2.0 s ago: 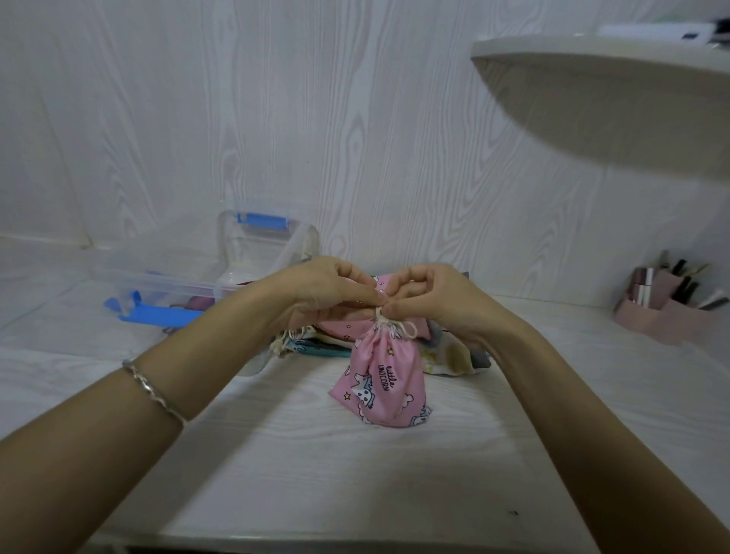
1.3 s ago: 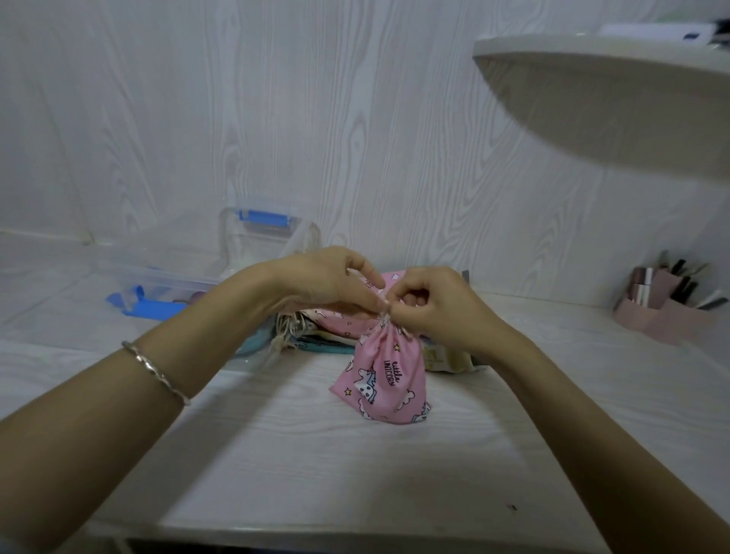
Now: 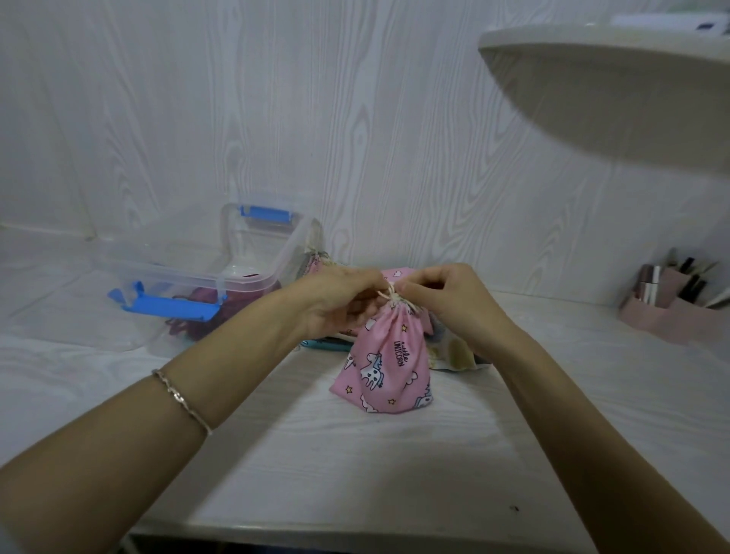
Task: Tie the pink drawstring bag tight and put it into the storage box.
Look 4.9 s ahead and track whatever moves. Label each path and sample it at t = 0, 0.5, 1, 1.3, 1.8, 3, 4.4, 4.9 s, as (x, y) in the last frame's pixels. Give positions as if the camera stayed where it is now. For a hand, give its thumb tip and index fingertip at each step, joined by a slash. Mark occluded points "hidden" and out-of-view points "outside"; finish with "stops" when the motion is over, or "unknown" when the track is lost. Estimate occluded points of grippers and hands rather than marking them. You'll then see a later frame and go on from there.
small pink unicorn drawstring bag: (386, 360) (385, 362) (386, 362) (385, 363) (385, 364) (389, 351) (234, 274) (253, 302)
left hand: (391, 290)/(393, 288) (389, 291)/(387, 289) (397, 289)/(387, 279) (387, 286)/(392, 276) (388, 293)/(381, 272) (409, 317)/(407, 301) (236, 260)/(241, 267) (201, 328)/(213, 325)
right hand: (397, 288)/(392, 295) (393, 290)/(390, 294) (405, 292)/(405, 297) (406, 293)/(406, 298) (404, 296)/(408, 303) (411, 309)/(395, 280) (244, 274)/(219, 263) (246, 306)/(260, 298)

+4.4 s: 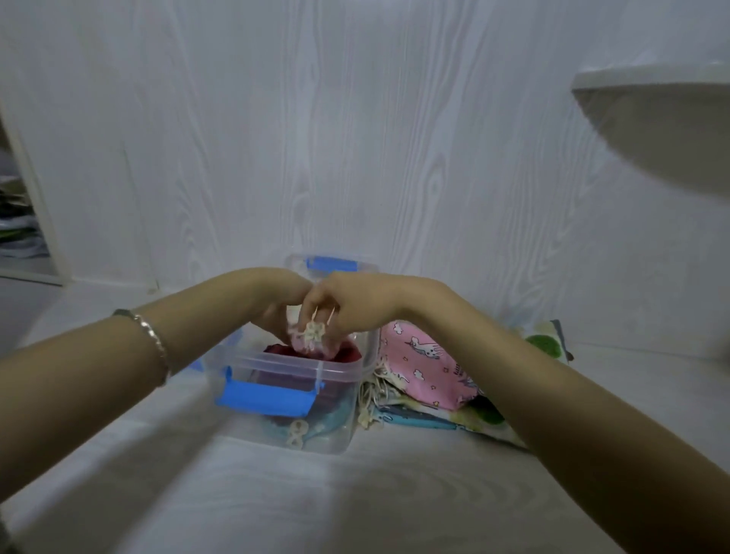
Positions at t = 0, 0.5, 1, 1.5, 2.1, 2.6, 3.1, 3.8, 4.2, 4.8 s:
small pink unicorn drawstring bag: (313, 340) (332, 371) hidden hidden hidden hidden hidden hidden hidden hidden
larger pink unicorn drawstring bag: (424, 368) (424, 368) (424, 368) (481, 368) (546, 382) (595, 319) (588, 389) (550, 435) (585, 533) (566, 540)
left hand: (311, 323)/(314, 328) (281, 406)/(288, 397) (416, 317)/(422, 304) (406, 360)/(406, 344) (532, 332)/(515, 290) (527, 308)/(507, 315) (512, 247)/(492, 250) (433, 250)/(434, 284) (563, 346)/(573, 378) (533, 382)/(524, 389)
right hand: (329, 345)/(301, 333) (324, 376)/(340, 367) (455, 311)/(436, 324) (500, 398)/(466, 385) (518, 324)/(505, 321) (576, 216)/(560, 234) (643, 246)/(619, 256) (607, 309)/(597, 326) (497, 413)/(503, 419) (522, 407)/(523, 422)

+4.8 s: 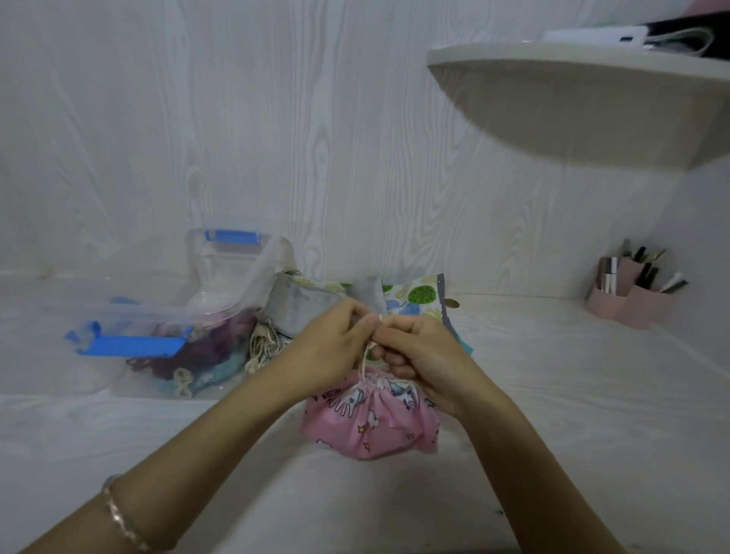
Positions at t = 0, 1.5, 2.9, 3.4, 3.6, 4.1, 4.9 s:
larger pink unicorn drawstring bag: (372, 416) (379, 389) (371, 430) (365, 435) (365, 437) (371, 427) (365, 423)
left hand: (375, 311)/(375, 320) (324, 270)/(336, 300) (377, 366)/(382, 373) (373, 364)/(365, 389) (375, 372)/(362, 392) (377, 364)/(376, 370) (361, 360)/(365, 365)
right hand: (369, 333)/(365, 343) (430, 289)/(410, 294) (373, 352)/(362, 350) (375, 371)/(358, 366) (374, 374)/(365, 378) (380, 375)/(354, 373) (377, 358)/(378, 363)

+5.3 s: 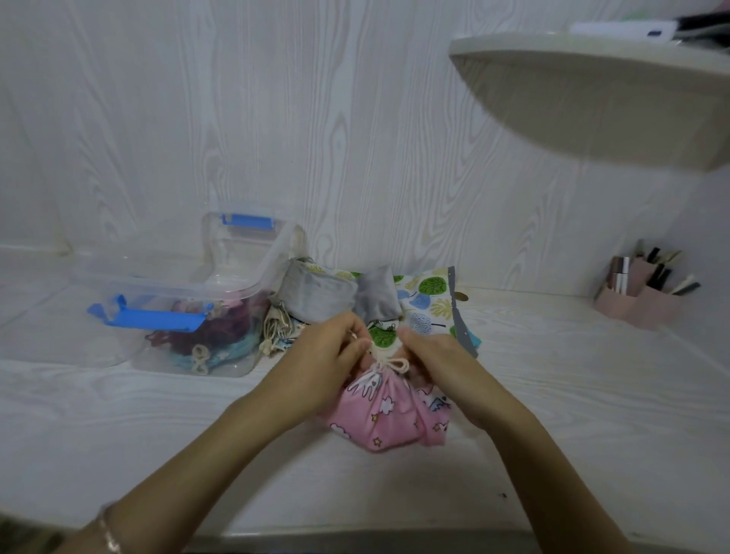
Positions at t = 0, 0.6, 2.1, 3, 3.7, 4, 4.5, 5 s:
larger pink unicorn drawstring bag: (388, 409) (391, 404) (377, 413) (379, 400) (378, 391) (405, 347) (405, 232) (230, 144)
left hand: (367, 338)/(370, 349) (370, 334)/(369, 341) (376, 359)/(380, 352) (375, 336)/(375, 346) (364, 334)/(370, 349) (369, 303)/(376, 403) (338, 170)/(435, 221) (168, 56)/(278, 122)
right hand: (393, 327)/(403, 373) (371, 355)/(359, 362) (375, 365)/(364, 376) (379, 336)/(376, 330) (385, 385)/(377, 334) (397, 313)/(394, 296) (409, 191)/(411, 155) (254, 132)/(248, 112)

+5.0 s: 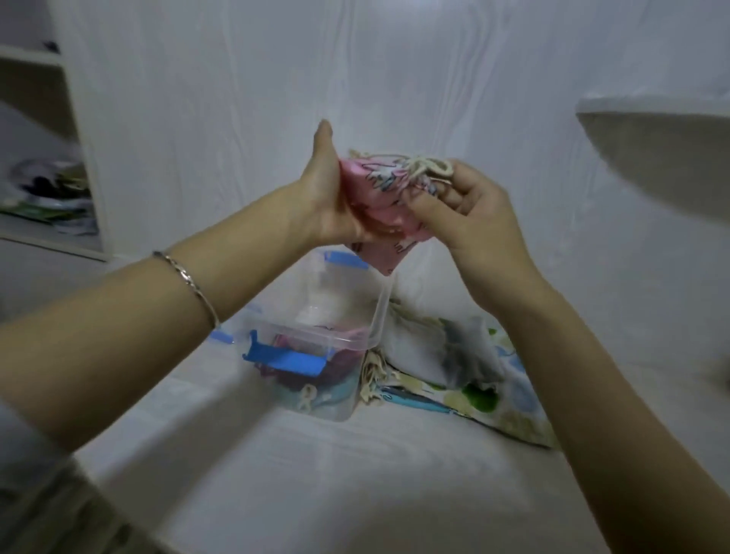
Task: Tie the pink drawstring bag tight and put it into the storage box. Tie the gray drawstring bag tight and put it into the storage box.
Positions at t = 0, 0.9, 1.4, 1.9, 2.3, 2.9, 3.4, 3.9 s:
larger pink unicorn drawstring bag: (388, 206) (316, 319) (329, 336) (336, 330) (342, 325) (328, 323) stops
gray drawstring bag: (439, 348) (439, 348) (439, 348) (439, 348) (439, 348) (442, 350) (510, 368) (518, 373)
left hand: (331, 122)/(416, 180) (313, 280)/(313, 283) (289, 359)/(286, 362) unknown
right hand: (410, 196)/(405, 176) (321, 272)/(325, 297) (335, 362)/(336, 338) (333, 276)/(334, 268) (419, 283)/(405, 280) (423, 337)/(420, 354) (554, 310)/(528, 308) (585, 287)/(556, 279)

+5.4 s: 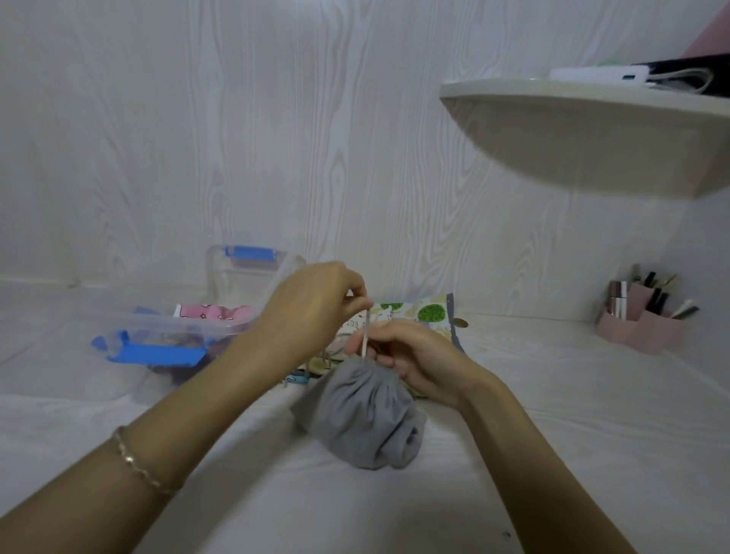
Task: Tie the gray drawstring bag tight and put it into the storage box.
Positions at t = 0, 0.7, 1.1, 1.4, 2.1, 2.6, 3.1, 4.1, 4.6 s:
gray drawstring bag: (363, 411) (369, 411) (357, 428) (354, 421) (350, 425) (359, 410) (347, 446) (340, 459) (345, 455)
left hand: (375, 297)/(366, 302) (367, 323)/(363, 332) (385, 344)/(395, 358) (366, 320)/(364, 352) (367, 321)/(356, 358) (333, 296)/(334, 319) (382, 316)/(368, 331) (303, 389)/(306, 399) (352, 389)/(352, 392)
right hand: (361, 334)/(345, 355) (389, 317)/(374, 339) (385, 324)/(388, 335) (387, 351)/(387, 321) (382, 317)/(362, 316) (420, 325)/(402, 321) (360, 385)/(344, 400) (350, 390)/(348, 407) (351, 403)/(366, 383)

